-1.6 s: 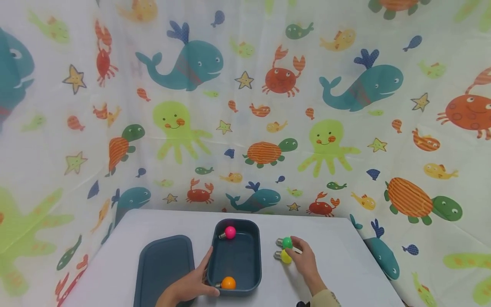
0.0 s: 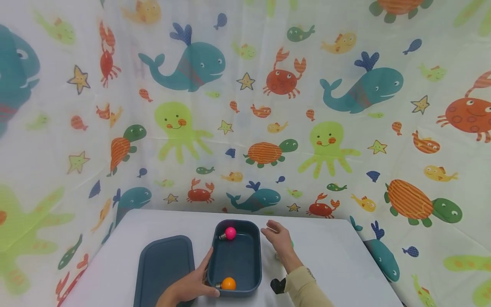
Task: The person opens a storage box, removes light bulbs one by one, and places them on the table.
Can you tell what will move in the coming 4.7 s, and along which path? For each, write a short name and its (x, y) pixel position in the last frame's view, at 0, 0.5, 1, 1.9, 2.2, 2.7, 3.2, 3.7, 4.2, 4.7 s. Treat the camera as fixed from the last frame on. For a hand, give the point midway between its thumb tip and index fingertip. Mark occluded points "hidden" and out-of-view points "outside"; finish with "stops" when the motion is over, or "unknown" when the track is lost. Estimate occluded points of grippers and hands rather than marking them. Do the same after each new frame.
right hand: (261, 225) (253, 226) (246, 225) (239, 226) (238, 227) (233, 228) (232, 230) (230, 232) stops

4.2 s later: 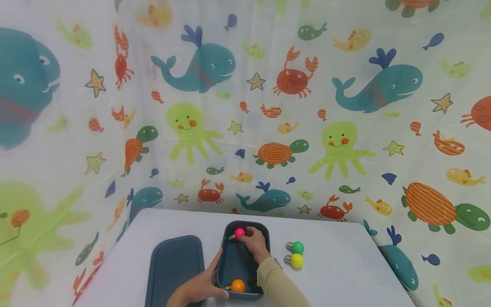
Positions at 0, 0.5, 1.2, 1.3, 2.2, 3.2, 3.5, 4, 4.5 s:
pink light bulb: (239, 234) (239, 233) (238, 233) (238, 233) (241, 229) (260, 228) (266, 229) (284, 239) (293, 252)
right hand: (238, 233) (237, 234) (237, 233) (237, 233) (240, 229) (258, 228) (265, 229) (283, 240) (292, 254)

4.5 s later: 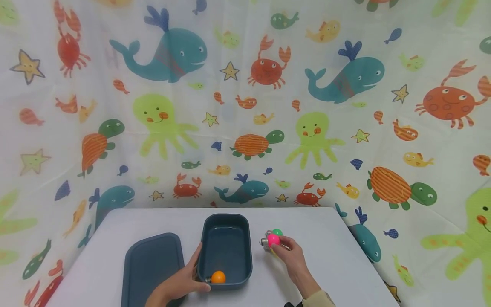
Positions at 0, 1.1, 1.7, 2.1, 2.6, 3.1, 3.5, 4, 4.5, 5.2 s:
pink light bulb: (272, 240) (278, 258) stops
right hand: (271, 242) (277, 261) (277, 261) (280, 258) (278, 239) (261, 219) (251, 217) (242, 221) (236, 224) (227, 234)

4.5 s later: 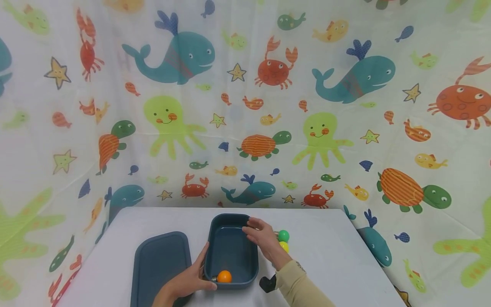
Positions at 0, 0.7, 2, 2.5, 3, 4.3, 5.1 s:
orange light bulb: (223, 277) (223, 277) (223, 277) (223, 277) (223, 278) (232, 254) (265, 245)
right hand: (242, 224) (234, 234) (221, 257) (218, 265) (217, 270) (229, 249) (263, 240)

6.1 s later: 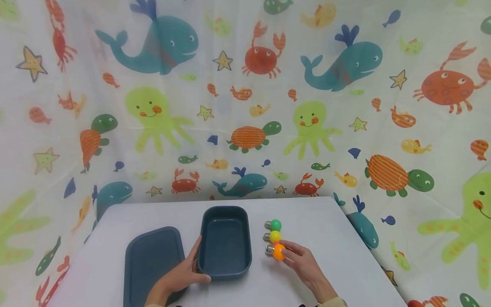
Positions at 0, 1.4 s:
orange light bulb: (278, 252) (280, 265)
right hand: (276, 245) (275, 261)

